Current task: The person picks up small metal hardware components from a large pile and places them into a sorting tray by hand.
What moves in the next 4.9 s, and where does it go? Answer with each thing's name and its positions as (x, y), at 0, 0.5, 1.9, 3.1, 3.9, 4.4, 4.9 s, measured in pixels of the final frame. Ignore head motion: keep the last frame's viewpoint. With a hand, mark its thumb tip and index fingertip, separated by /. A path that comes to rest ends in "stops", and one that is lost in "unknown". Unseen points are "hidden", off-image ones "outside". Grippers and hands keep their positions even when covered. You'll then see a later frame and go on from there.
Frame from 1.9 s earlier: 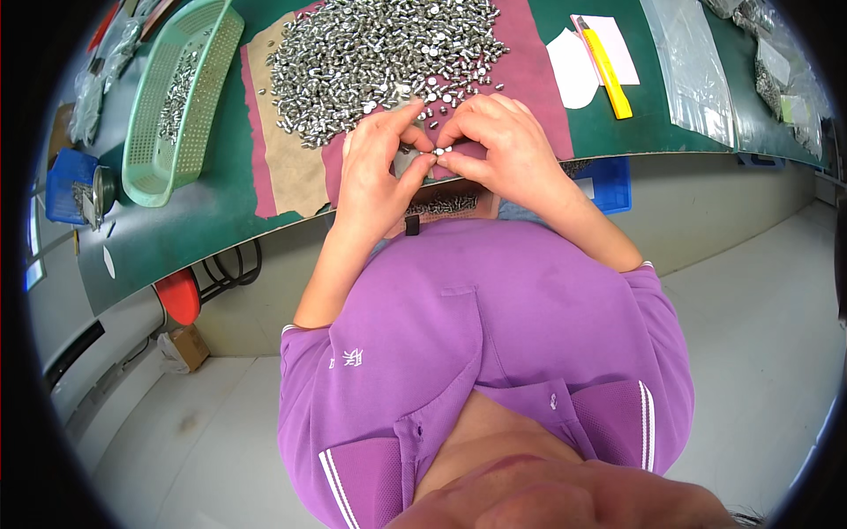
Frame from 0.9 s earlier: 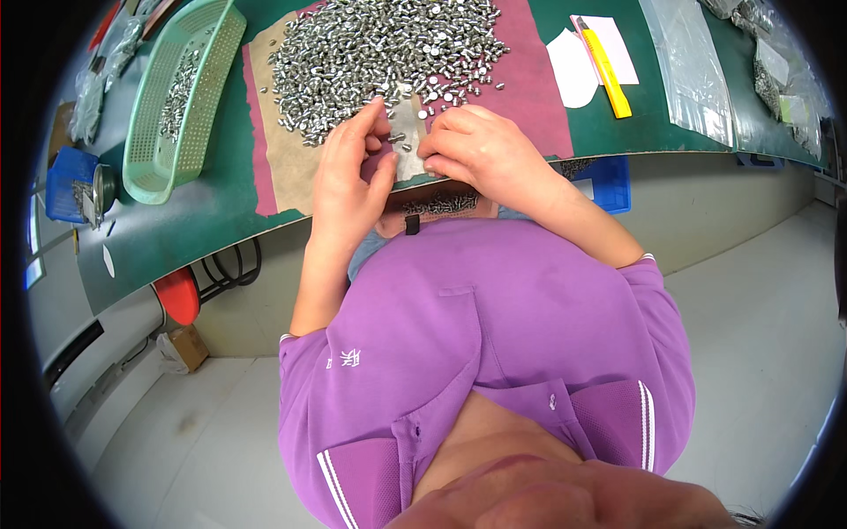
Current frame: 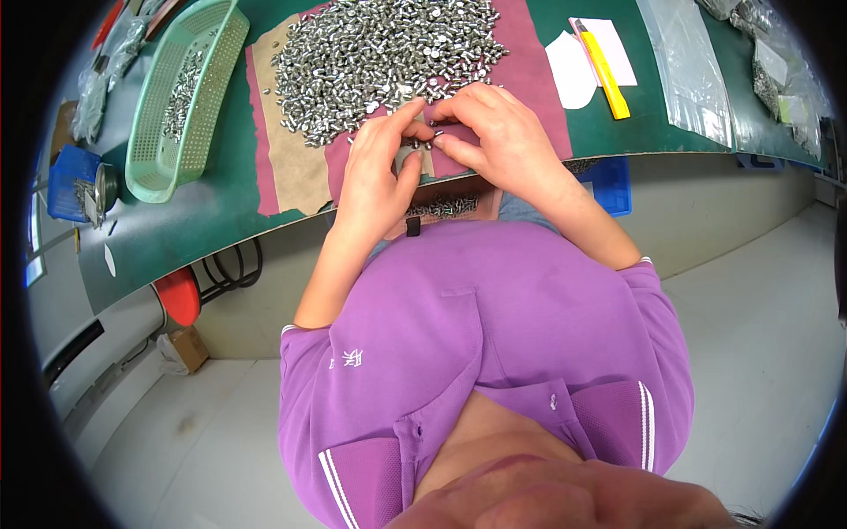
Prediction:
left hand: (416, 159)/(422, 101) (410, 155)/(413, 102) (411, 153)/(404, 96) stops
right hand: (443, 138)/(446, 122) (446, 152)/(445, 139) (441, 136)/(441, 123) (440, 151)/(443, 129) (432, 151)/(432, 135) (443, 150)/(440, 133) (438, 151)/(439, 134)

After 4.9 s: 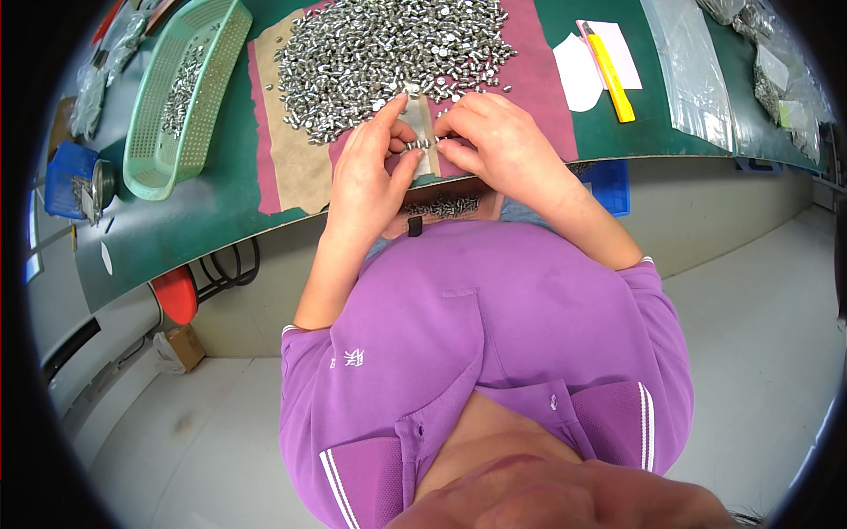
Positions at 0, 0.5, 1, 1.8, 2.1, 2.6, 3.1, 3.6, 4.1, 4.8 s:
pink plastic basket: (450, 204) (450, 204) (450, 204) (450, 204) (450, 204) (450, 204) (450, 204) (450, 204) (450, 204) (435, 177)
left hand: (415, 156)/(405, 97) (414, 151)/(400, 98) (416, 158)/(411, 100) (413, 162)/(409, 102) (411, 165)/(406, 102) (412, 167)/(402, 101) (374, 154)/(351, 104) (399, 112)/(383, 70) (405, 134)/(400, 93) (382, 201)/(363, 198)
right hand: (444, 150)/(446, 133) (437, 149)/(437, 134) (440, 159)/(442, 144) (440, 159)/(436, 143) (448, 156)/(448, 140) (437, 163)/(434, 144) (480, 129)/(479, 97) (418, 82)/(407, 51) (413, 97)/(402, 70) (461, 58)/(463, 48)

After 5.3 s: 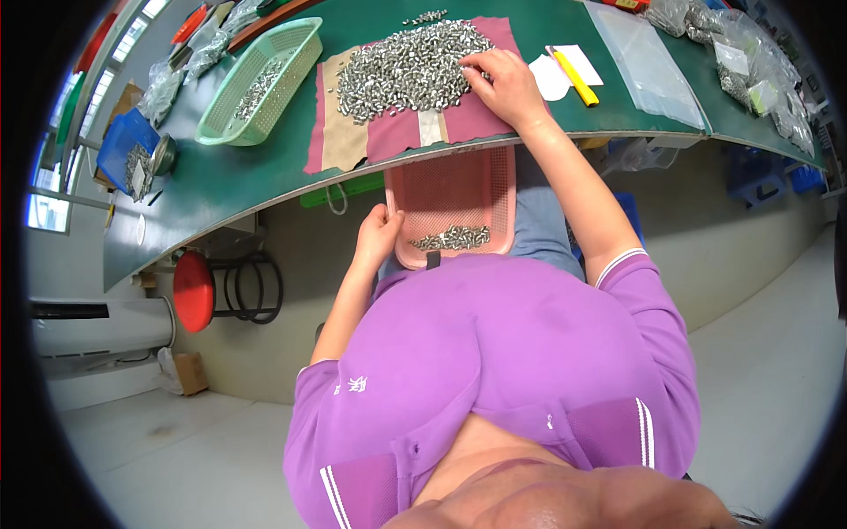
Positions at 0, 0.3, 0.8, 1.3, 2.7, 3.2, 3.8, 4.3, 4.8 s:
left hand: (401, 212)/(392, 224) (405, 210)/(398, 219) (404, 156)/(396, 141) (443, 144)/(437, 93) (434, 158)/(430, 103) (445, 153)/(438, 96) (429, 151)/(429, 96) (442, 149)/(435, 97) (443, 159)/(431, 100)
right hand: (466, 72)/(467, 65) (466, 73)/(464, 63) (449, 120)/(445, 103) (462, 132)/(460, 115) (460, 138)/(467, 129) (472, 136)/(473, 125) (469, 132)/(473, 128) (461, 136)/(464, 129) (462, 145)/(465, 131)

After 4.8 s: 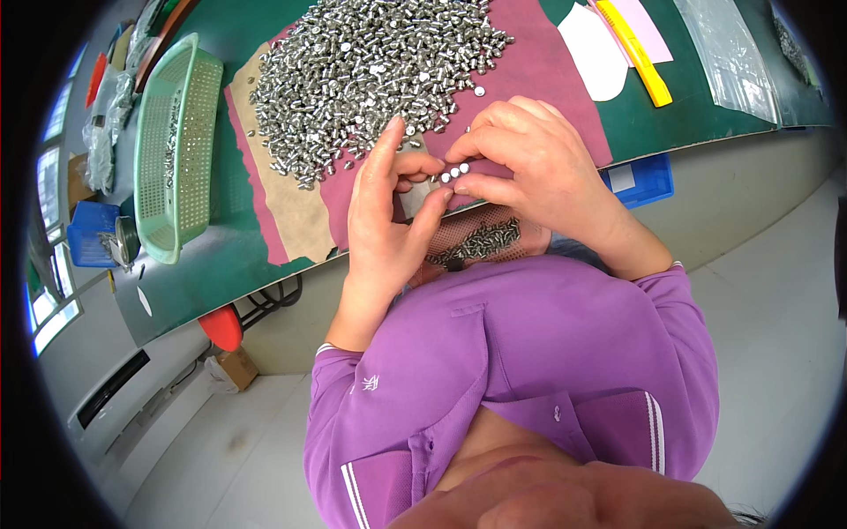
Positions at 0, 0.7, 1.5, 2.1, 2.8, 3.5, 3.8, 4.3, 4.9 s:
bunch of small metal studs: (454, 172) (451, 174) (461, 201) hidden hidden hidden hidden hidden hidden
bunch of small metal studs: hidden hidden hidden (452, 150) (456, 164) (455, 167) (457, 167) (458, 167) (463, 176)
left hand: (440, 191)/(401, 116) (420, 192)/(385, 121) (441, 210)/(422, 134) (452, 183)/(414, 102) (436, 171)/(425, 110) (439, 176)/(427, 111) (444, 177)/(429, 112) (434, 172)/(425, 111) (447, 185)/(430, 115)
right hand: (465, 183)/(467, 158) (486, 138)/(474, 118) (474, 201)/(474, 179) (466, 162)/(455, 130) (485, 167)/(478, 151) (488, 161)/(482, 149) (492, 160)/(483, 152) (489, 157)/(485, 150) (477, 181)/(479, 163)

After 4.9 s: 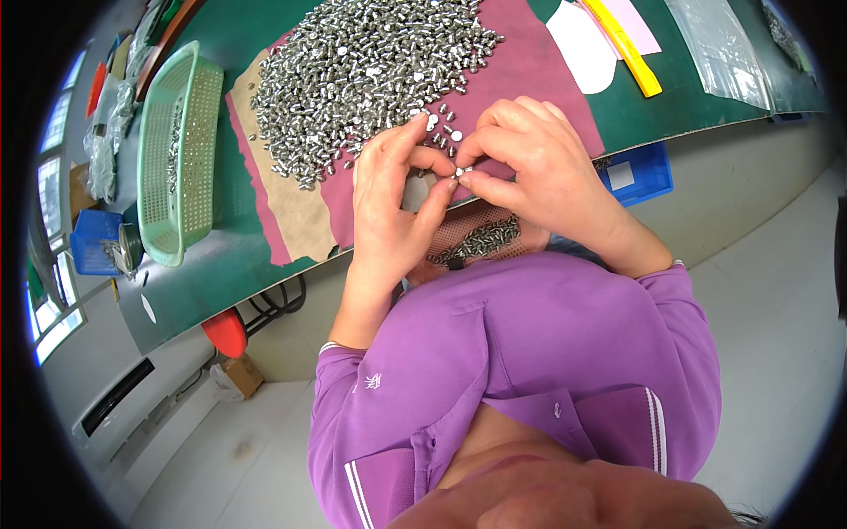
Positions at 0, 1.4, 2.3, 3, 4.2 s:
bunch of small metal studs: (459, 172) (435, 168) (438, 166) (437, 170) (438, 176)
left hand: (444, 183)/(426, 114) (428, 180)/(385, 108) (420, 181)/(373, 109) (432, 179)/(382, 110) (411, 191)/(372, 113)
right hand: (473, 177)/(475, 160) (457, 173)/(454, 156) (466, 167)/(462, 151) (454, 168)/(453, 153) (465, 179)/(457, 160)

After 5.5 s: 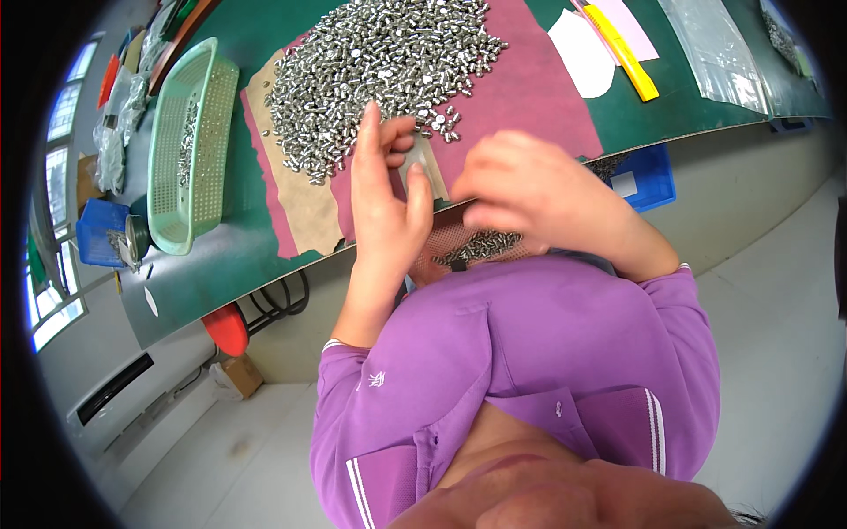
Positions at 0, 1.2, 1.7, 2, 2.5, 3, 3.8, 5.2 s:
left hand: (410, 170)/(366, 101) (438, 175)/(426, 106) (418, 181)/(386, 119) (433, 181)/(403, 117) (450, 178)/(414, 113) (441, 188)/(402, 116) (437, 189)/(401, 115) (427, 173)/(399, 105)
right hand: (477, 235)/(462, 207) (471, 169)/(473, 146) (484, 154)/(477, 142) (481, 164)/(473, 154) (468, 167)/(460, 154) (470, 179)/(468, 159) (472, 185)/(475, 160) (462, 167)/(462, 152)

